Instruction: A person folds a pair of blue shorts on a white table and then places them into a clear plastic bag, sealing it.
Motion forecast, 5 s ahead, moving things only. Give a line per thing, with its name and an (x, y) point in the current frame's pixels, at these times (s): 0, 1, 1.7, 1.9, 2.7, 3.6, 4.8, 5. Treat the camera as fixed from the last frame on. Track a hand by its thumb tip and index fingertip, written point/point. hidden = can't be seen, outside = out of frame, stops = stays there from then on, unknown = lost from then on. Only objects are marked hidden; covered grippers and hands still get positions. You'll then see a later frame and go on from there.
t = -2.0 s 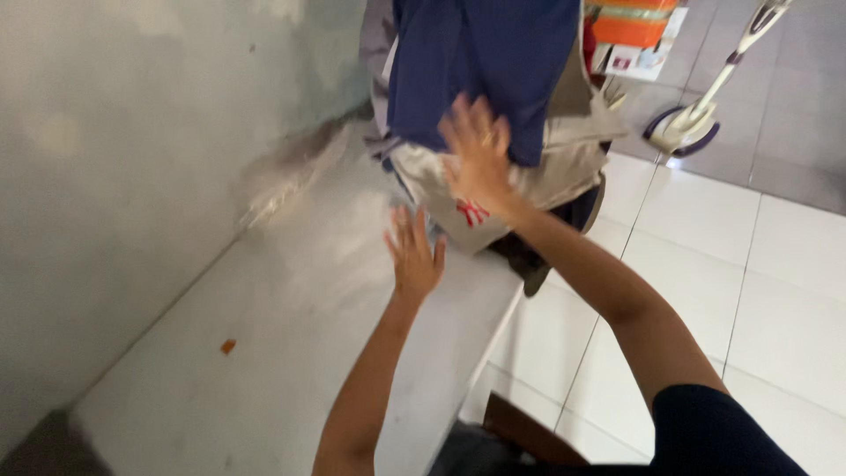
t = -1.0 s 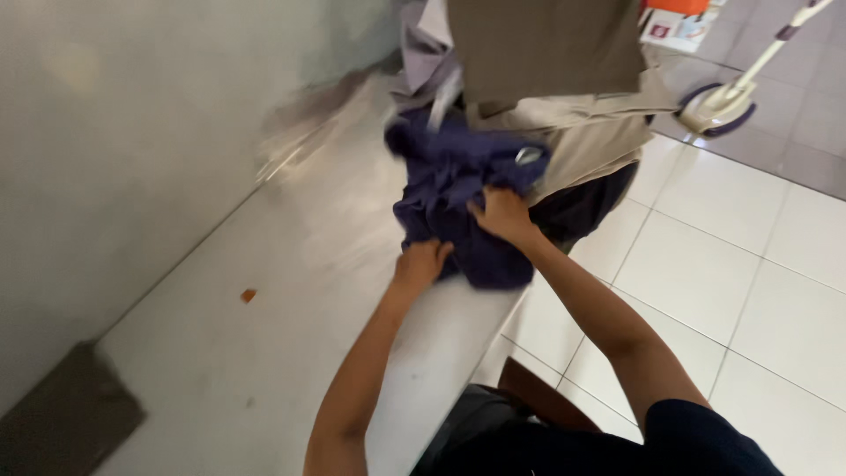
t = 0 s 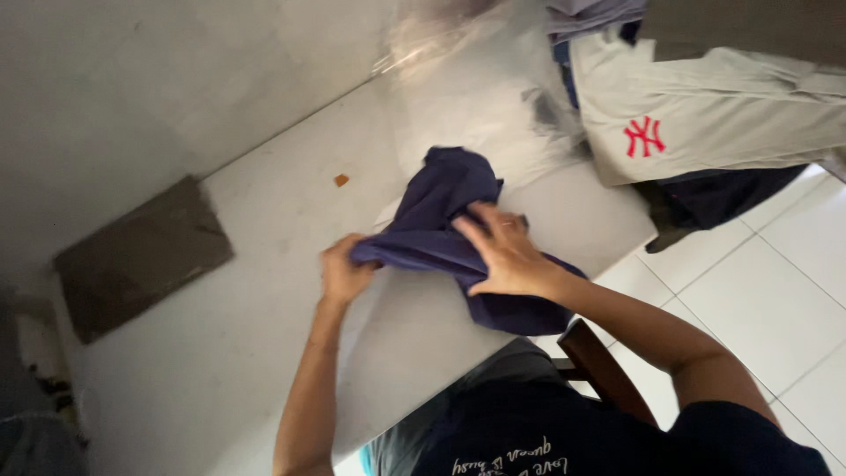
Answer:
navy blue shorts: (449, 238) (372, 239) (386, 236) (362, 272) (344, 326) (362, 262) (347, 252) (350, 257)
left hand: (383, 260)/(373, 242) (249, 292)/(211, 290) (277, 298)/(275, 297) (293, 308)/(286, 305) (227, 336)/(258, 326) (322, 308)/(290, 297) (266, 303)/(279, 315) (287, 308)/(296, 304)
right hand: (476, 291)/(457, 219) (452, 178)/(470, 124) (505, 129)/(504, 126) (407, 159)/(401, 166) (435, 221)/(450, 216) (403, 309)/(398, 308) (440, 231)/(433, 208) (439, 238)/(435, 212)

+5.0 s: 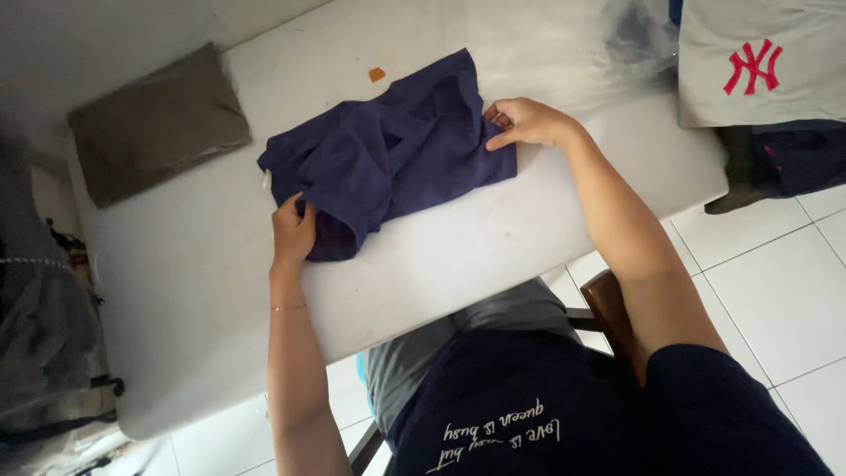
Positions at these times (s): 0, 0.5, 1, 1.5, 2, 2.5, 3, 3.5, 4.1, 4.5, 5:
left hand: (310, 201)/(320, 199) (308, 223)/(313, 216) (314, 215)/(321, 212) (315, 222)/(317, 216) (326, 209)/(333, 212) (301, 234)/(300, 217) (270, 209)/(286, 196) (257, 216)/(287, 192) (285, 191)/(297, 177) (266, 182)/(281, 183) (296, 253)/(288, 237)
right hand: (485, 152)/(484, 124) (472, 137)/(481, 120) (477, 126)/(484, 115) (480, 128)/(488, 118) (475, 132)/(485, 126) (497, 114)/(486, 99) (470, 143)/(462, 135) (472, 143)/(466, 136) (468, 147)/(463, 140) (463, 121)/(460, 122) (505, 127)/(504, 127)

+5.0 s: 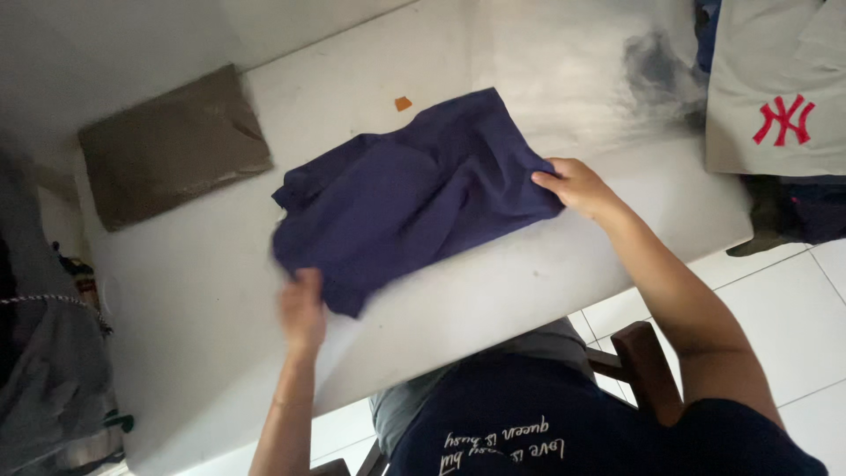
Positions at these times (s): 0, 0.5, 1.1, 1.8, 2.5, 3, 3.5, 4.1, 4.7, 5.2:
navy blue shorts: (407, 196) (414, 249) (412, 216) (400, 216) (402, 219) (407, 212) (408, 222) (412, 234) (409, 228) (430, 250)
left hand: (317, 293)/(309, 276) (288, 233)/(294, 248) (309, 220)/(295, 216) (279, 177)/(296, 184) (275, 202)/(276, 203) (344, 282)/(313, 321) (315, 307)/(312, 313) (287, 217)/(268, 221) (240, 211)/(240, 207) (315, 292)/(316, 301)
right hand: (533, 174)/(530, 173) (482, 146)/(507, 158) (490, 139)/(503, 124) (404, 175)/(424, 128) (379, 158)/(378, 141) (525, 225)/(558, 211) (576, 240)/(577, 227) (499, 126)/(511, 124) (458, 57)/(456, 55) (536, 178)/(543, 169)

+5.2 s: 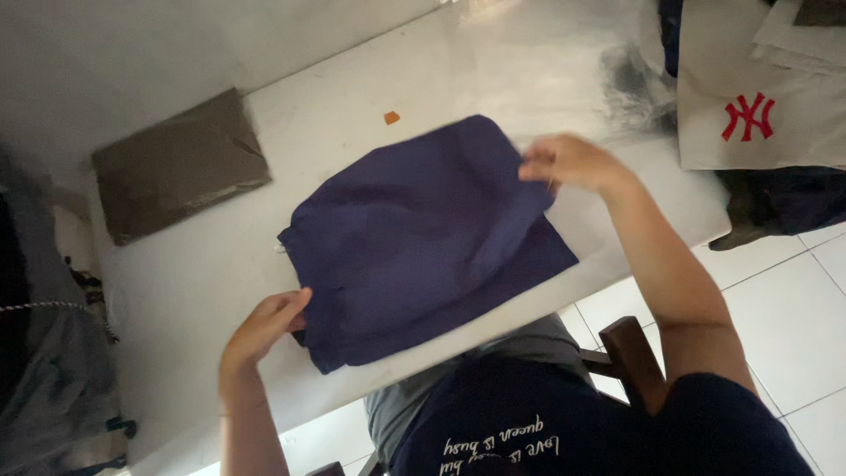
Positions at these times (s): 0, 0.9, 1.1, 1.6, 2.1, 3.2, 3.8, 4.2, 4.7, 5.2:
navy blue shorts: (418, 246) (425, 255) (428, 257) (431, 254) (428, 243) (440, 214) (438, 208) (440, 214) (434, 218) (433, 223)
left hand: (307, 288)/(310, 299) (290, 243)/(298, 252) (294, 254)/(300, 259) (283, 258)/(289, 263) (292, 258)/(260, 251) (329, 277)/(301, 281) (340, 289)/(319, 274) (331, 295)/(293, 289) (317, 266)/(279, 267) (316, 260)/(310, 252)
right hand: (515, 173)/(524, 166) (486, 149)/(498, 144) (466, 160)/(477, 148) (502, 188)/(495, 174) (485, 134)/(485, 96) (541, 194)/(579, 204) (551, 226)/(559, 226) (566, 233)/(569, 233) (517, 213)/(526, 181) (458, 152)/(467, 123)

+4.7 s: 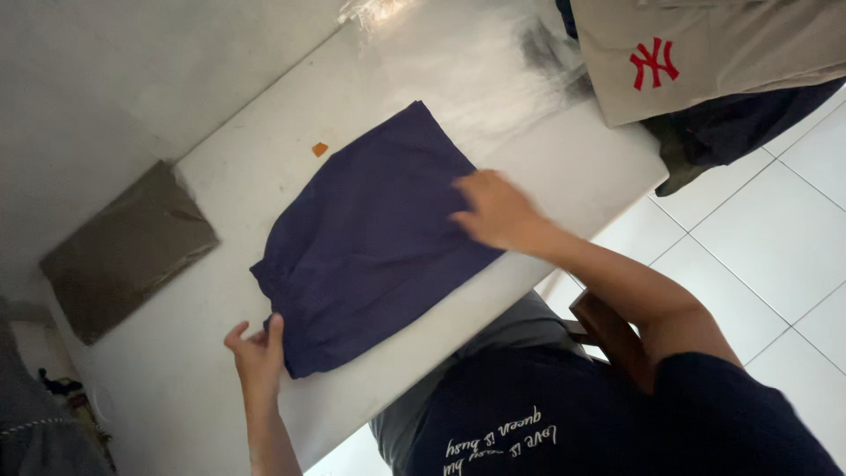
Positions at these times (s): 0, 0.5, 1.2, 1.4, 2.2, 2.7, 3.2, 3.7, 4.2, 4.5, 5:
navy blue shorts: (375, 243) (381, 245) (379, 243) (383, 237) (383, 237) (383, 237) (383, 237) (383, 237) (383, 237) (390, 234) (391, 232)
left hand: (278, 318)/(244, 327) (280, 310)/(273, 303) (261, 271)/(214, 267) (342, 245)/(306, 220) (328, 234)/(309, 212) (328, 235)/(300, 213) (328, 232)/(301, 214) (480, 282)/(469, 238) (394, 173)/(390, 157) (352, 163)/(339, 155) (338, 175)/(321, 177)
right hand: (454, 217)/(456, 183) (386, 170)/(390, 138) (386, 174)/(385, 143) (386, 174)/(384, 142) (386, 174)/(386, 142) (338, 264)/(330, 226) (394, 174)/(392, 141) (432, 125)/(428, 101) (461, 167)/(471, 147) (486, 299)/(483, 294) (425, 305)/(419, 303)

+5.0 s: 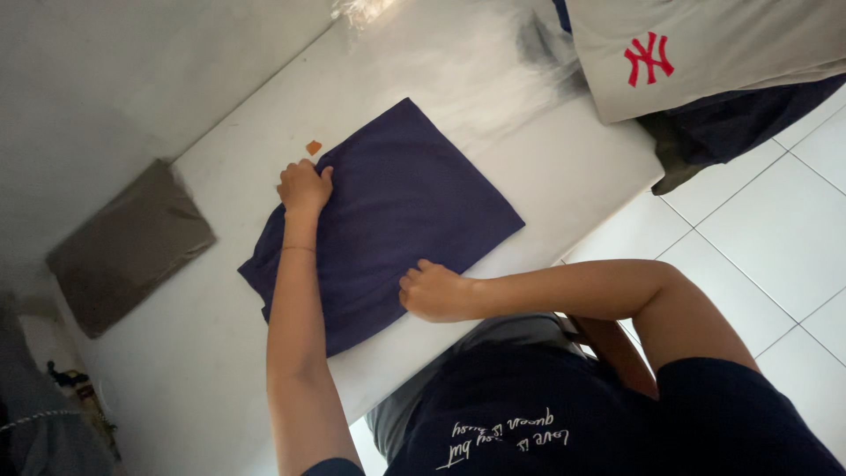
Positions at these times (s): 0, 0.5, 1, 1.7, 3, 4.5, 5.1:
navy blue shorts: (381, 227) (383, 228) (289, 163) (380, 236) (378, 230) (378, 230) (371, 228)
left hand: (330, 169)/(313, 172) (307, 171)/(300, 176) (116, 171)/(127, 197) (313, 302)/(309, 307) (370, 217)/(335, 192) (344, 324)/(336, 293) (307, 329)/(309, 327)
right hand: (414, 300)/(409, 298) (424, 278)/(419, 274) (445, 121)/(413, 119) (471, 231)/(469, 219) (382, 199)/(379, 170) (459, 230)/(440, 208) (474, 226)/(465, 224)

